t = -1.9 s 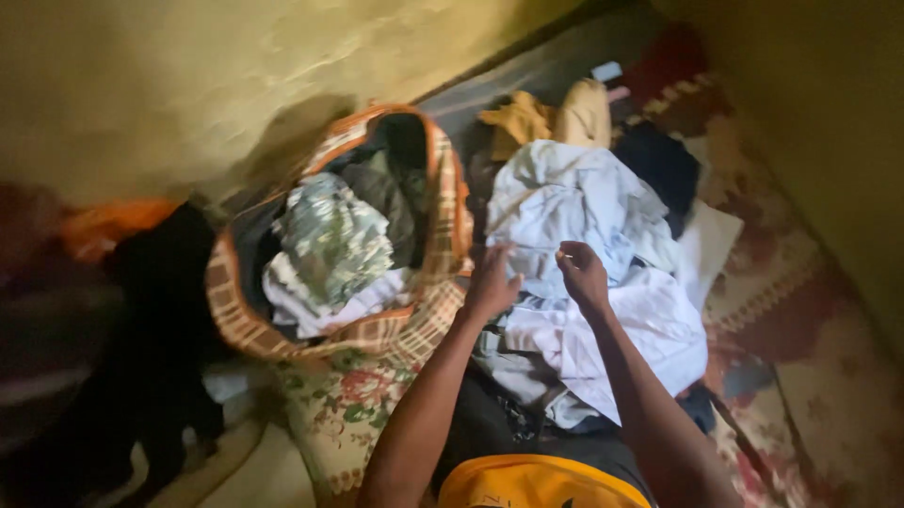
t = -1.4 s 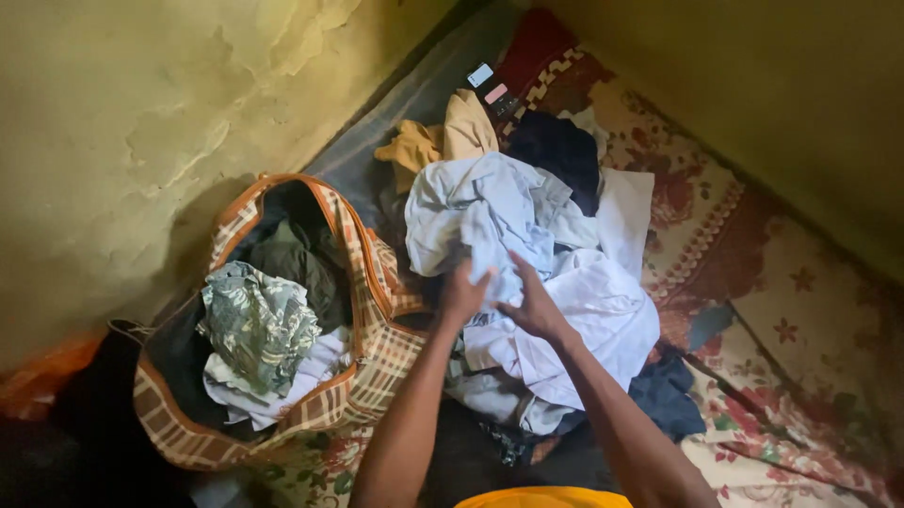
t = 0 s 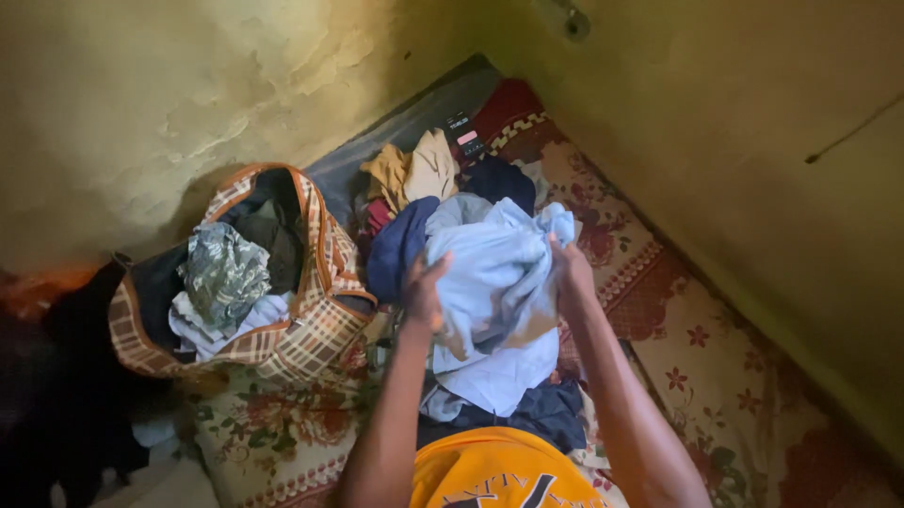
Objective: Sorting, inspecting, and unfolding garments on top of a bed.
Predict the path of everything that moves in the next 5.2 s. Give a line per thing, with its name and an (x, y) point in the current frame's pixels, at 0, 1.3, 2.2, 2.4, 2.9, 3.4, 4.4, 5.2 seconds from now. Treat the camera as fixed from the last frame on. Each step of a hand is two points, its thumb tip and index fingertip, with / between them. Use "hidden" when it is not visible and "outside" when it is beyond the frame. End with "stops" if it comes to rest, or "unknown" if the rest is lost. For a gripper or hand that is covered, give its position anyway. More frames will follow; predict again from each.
light blue long-sleeved shirt: (494, 275) (422, 268) (425, 268) (432, 268) (403, 263) (402, 261) (406, 265) (446, 261)
left hand: (453, 261)/(452, 243) (371, 253)/(369, 234) (393, 264)/(392, 256) (405, 277)/(408, 264) (366, 259)/(365, 240) (392, 246)/(388, 226) (389, 238)/(389, 217) (424, 259)/(394, 217)
right hand: (549, 240)/(537, 238) (478, 222)/(465, 219) (473, 225)/(459, 212) (489, 205)/(472, 204) (455, 217)/(445, 216) (415, 240)/(413, 241) (457, 211)/(467, 201) (464, 217)/(441, 208)

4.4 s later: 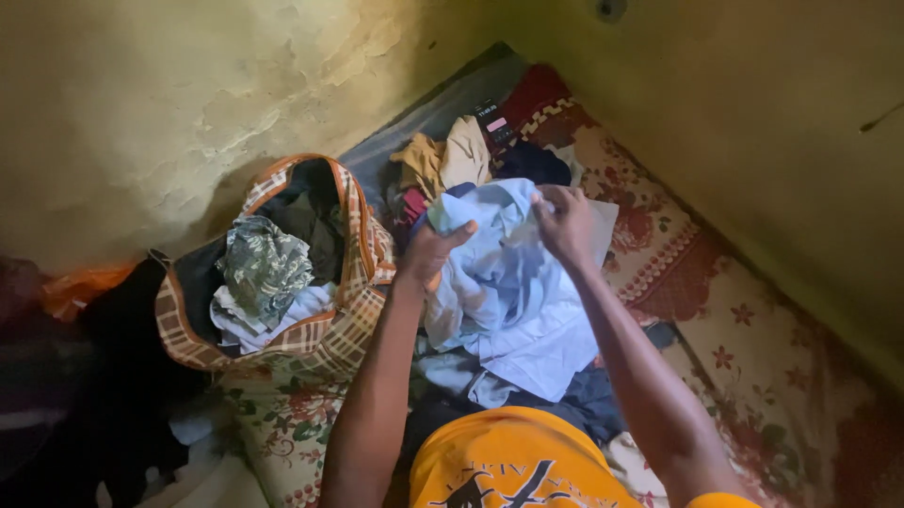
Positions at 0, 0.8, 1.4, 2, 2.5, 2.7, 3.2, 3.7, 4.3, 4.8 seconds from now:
light blue long-sleeved shirt: (484, 257) (522, 251) (563, 259) (521, 264) (508, 289) (497, 251) (490, 240) (490, 243) (494, 237) (493, 233)
left hand: (474, 229)/(469, 209) (494, 251)/(462, 210) (516, 254)/(513, 254) (441, 250)/(439, 246) (430, 244)/(419, 251) (424, 212)/(415, 203) (449, 288)/(430, 287) (445, 280)/(443, 291) (445, 289)/(451, 295) (421, 267)/(427, 268)
right hand: (538, 201)/(545, 191) (552, 206)/(527, 197) (616, 201)/(597, 199) (620, 210)/(611, 217) (581, 260)/(578, 243) (572, 219)/(586, 216) (527, 277)/(534, 271) (528, 270)/(529, 273) (537, 273)/(530, 272) (530, 278)/(525, 286)

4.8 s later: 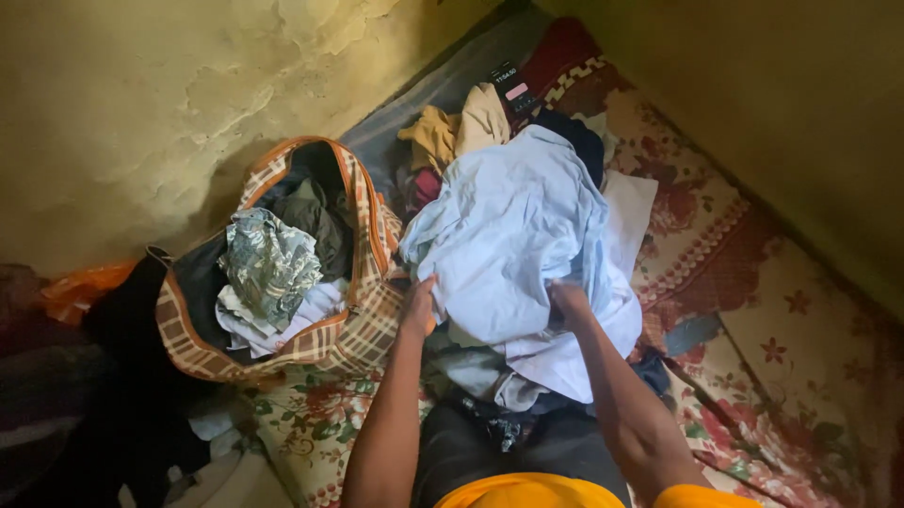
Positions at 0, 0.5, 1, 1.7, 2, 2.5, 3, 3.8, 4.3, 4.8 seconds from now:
light blue long-sleeved shirt: (508, 233) (507, 240) (506, 242) (513, 234) (521, 237) (534, 253) (541, 307) (541, 284) (534, 280) (544, 281)
left hand: (431, 274)/(439, 273) (411, 277)/(404, 268) (420, 279)/(425, 281) (436, 286)/(447, 278) (427, 280)/(446, 278) (444, 302)/(455, 294) (419, 376)/(415, 358) (596, 348)/(587, 328) (594, 281)/(584, 263) (589, 290)/(573, 272)
right hand: (549, 280)/(544, 287) (598, 258)/(592, 263) (564, 282)/(561, 285) (585, 283)/(574, 286) (594, 287)/(582, 286) (635, 317)/(609, 298) (620, 405)/(606, 390) (634, 316)/(630, 322) (696, 234)/(690, 237) (689, 240)/(679, 259)

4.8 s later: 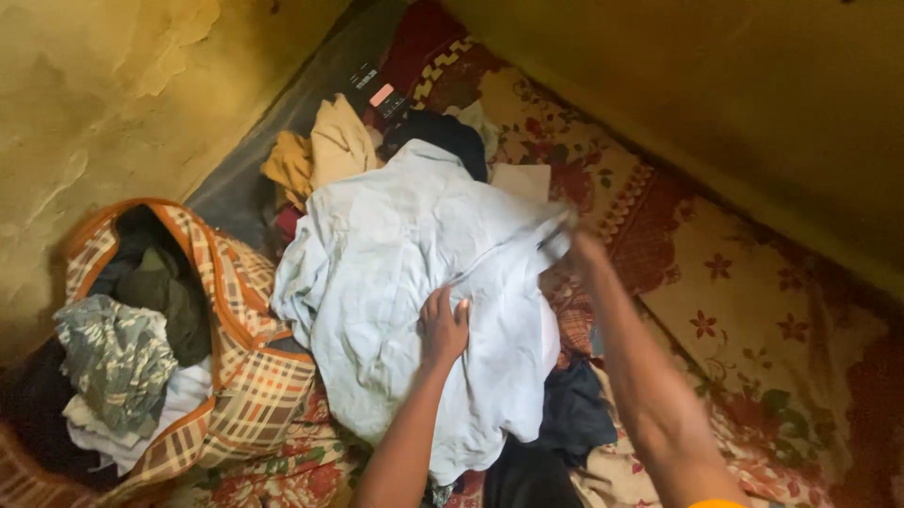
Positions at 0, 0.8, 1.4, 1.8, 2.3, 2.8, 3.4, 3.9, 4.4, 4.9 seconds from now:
left hand: (467, 303)/(449, 287) (490, 317)/(487, 314) (561, 298)/(555, 297) (556, 265)/(548, 262) (548, 267)/(556, 269) (505, 255)/(514, 266) (565, 270)/(567, 265) (558, 257)/(581, 246) (591, 283)/(603, 282) (589, 279)/(595, 271)
right hand: (558, 225)/(556, 245) (619, 228)/(618, 226) (607, 244)/(615, 260) (586, 265)/(599, 245) (570, 275)/(578, 282) (598, 239)/(599, 234) (596, 228)/(605, 248) (605, 317)/(595, 313) (642, 309)/(634, 307) (712, 320)/(747, 319)

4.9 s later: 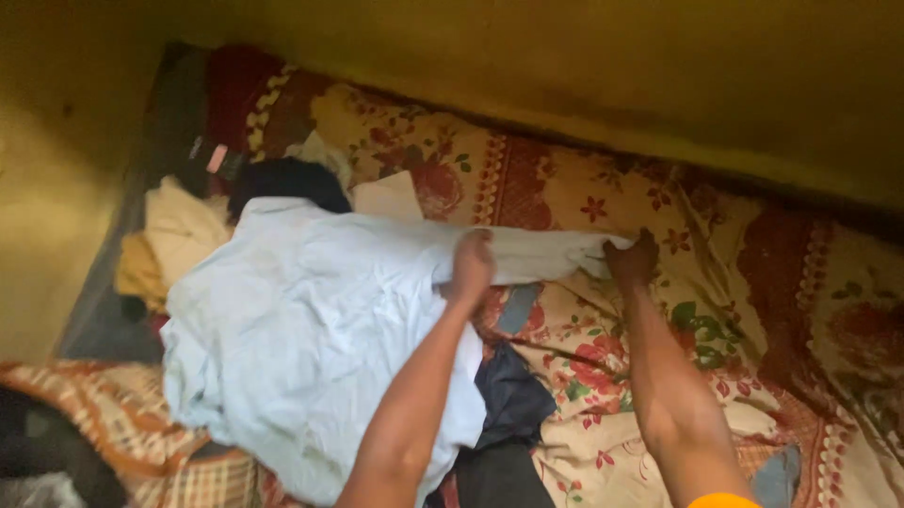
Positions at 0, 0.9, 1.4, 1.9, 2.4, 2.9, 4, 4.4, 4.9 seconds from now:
light blue long-sleeved shirt: (325, 339) (325, 323) (318, 332) (347, 337) (339, 340) (340, 354) (344, 352) (334, 367) (340, 366)
left hand: (481, 245)/(484, 235) (474, 253)/(471, 223) (564, 288)/(552, 279) (536, 311)/(529, 289) (538, 329)/(539, 321) (481, 277)/(489, 289) (279, 306)/(283, 315) (383, 253)/(370, 233) (358, 238)/(345, 229)
right hand: (608, 237)/(639, 224) (609, 246)/(614, 238) (568, 296)/(583, 296) (581, 302)/(581, 292) (587, 313)/(598, 308) (475, 298)/(479, 289) (424, 269)/(437, 247) (434, 286)/(440, 272) (434, 310)/(425, 293)

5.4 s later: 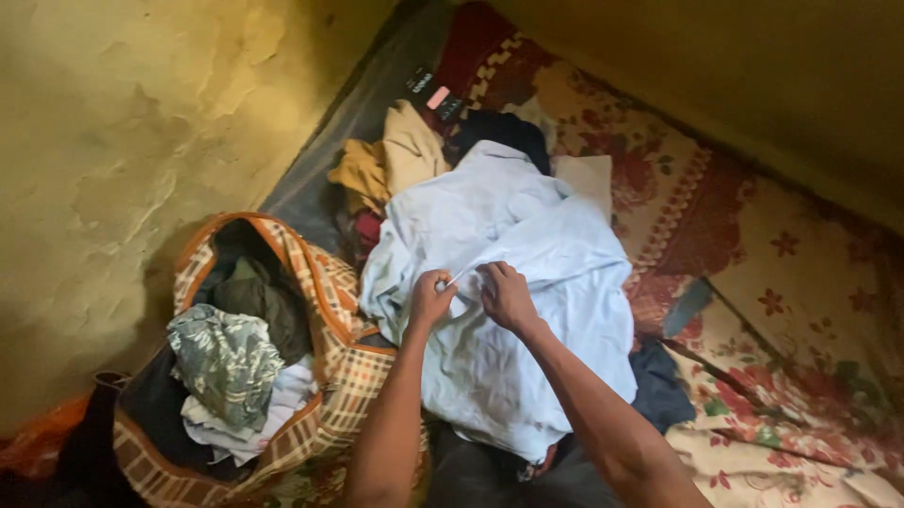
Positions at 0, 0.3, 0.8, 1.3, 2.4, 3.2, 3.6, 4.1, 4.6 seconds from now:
light blue long-sleeved shirt: (501, 289) (498, 291) (484, 286) (485, 295) (493, 276) (473, 284) (474, 275) (454, 286) (448, 294)
left hand: (453, 284)/(445, 277) (435, 270)/(430, 267) (432, 273)/(428, 260) (483, 263)/(468, 235) (375, 248)/(350, 226) (320, 289)/(316, 294) (304, 257)/(310, 258) (304, 254)/(311, 258) (300, 249)/(301, 257)
right hand: (486, 289)/(479, 272) (488, 277)/(488, 250) (451, 285)/(457, 248) (509, 247)/(513, 235) (391, 292)/(384, 278) (395, 292)/(401, 266) (413, 276)/(411, 290) (362, 289)/(353, 288) (356, 296)/(340, 297)

